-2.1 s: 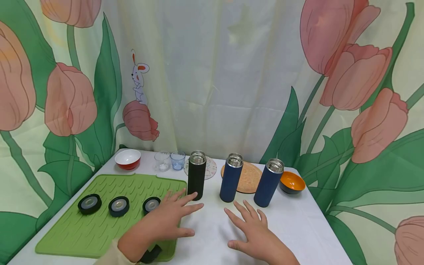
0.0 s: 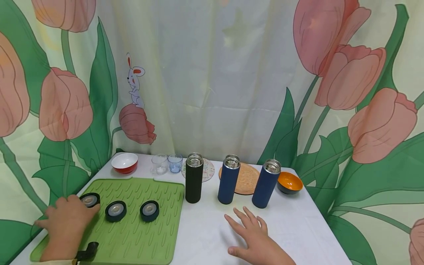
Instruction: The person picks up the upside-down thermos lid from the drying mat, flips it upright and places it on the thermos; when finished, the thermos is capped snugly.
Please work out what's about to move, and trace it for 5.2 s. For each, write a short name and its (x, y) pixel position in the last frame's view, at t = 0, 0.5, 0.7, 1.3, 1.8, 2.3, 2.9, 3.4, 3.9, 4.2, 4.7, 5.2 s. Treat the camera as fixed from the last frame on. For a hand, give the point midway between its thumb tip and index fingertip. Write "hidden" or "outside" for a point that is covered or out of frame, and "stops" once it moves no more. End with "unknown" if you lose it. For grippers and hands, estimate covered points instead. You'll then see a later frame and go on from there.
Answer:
black thermos lid: (89, 201) (102, 201) (106, 200) (118, 201) (131, 202) (154, 207) (171, 211) (190, 215) (199, 220) (204, 221) (209, 222) (209, 222)
left hand: (88, 207) (100, 206) (105, 205) (117, 203) (130, 205) (154, 209) (172, 214) (192, 217) (201, 222) (206, 223) (211, 225) (211, 224)

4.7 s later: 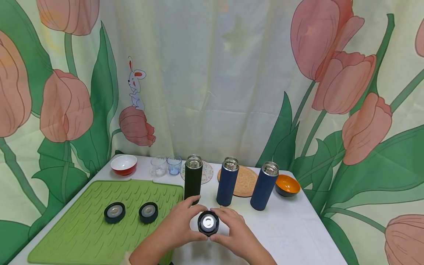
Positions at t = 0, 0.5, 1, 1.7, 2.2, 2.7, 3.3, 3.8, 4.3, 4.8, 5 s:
black thermos lid: (208, 223) (208, 222) (210, 219) (211, 217) (209, 217) (208, 212) (211, 216) (206, 212) (194, 203) (194, 204) (192, 196)
left hand: (210, 226) (210, 225) (210, 221) (208, 211) (211, 214) (209, 214) (214, 219) (210, 214) (200, 203) (199, 203) (196, 194)
right hand: (210, 224) (210, 223) (214, 220) (216, 222) (214, 223) (216, 211) (213, 217) (218, 199) (202, 178) (190, 179) (192, 180)

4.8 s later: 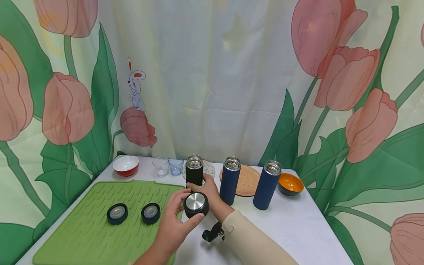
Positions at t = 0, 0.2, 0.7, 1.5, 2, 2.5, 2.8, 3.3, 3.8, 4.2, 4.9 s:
black thermos lid: (196, 205) (193, 196) (195, 157) stops
left hand: (201, 203) (198, 194) (198, 157) (198, 156) (198, 159) stops

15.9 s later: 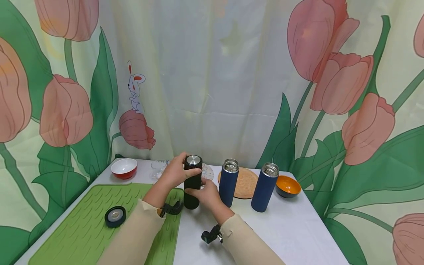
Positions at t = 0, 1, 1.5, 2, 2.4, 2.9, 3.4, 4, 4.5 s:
dark navy thermos lid: (115, 216) (115, 216) (118, 215) (122, 212) (131, 210) (144, 209) (162, 211) (175, 212) (181, 208)
left hand: (197, 167) (128, 209) (118, 221) (123, 216) (132, 213) (146, 210) (165, 212) (176, 212) (184, 209)
right hand: (191, 186) (192, 184) (193, 184) (192, 185) (192, 185) (192, 185) (192, 185) (194, 185) (202, 196)

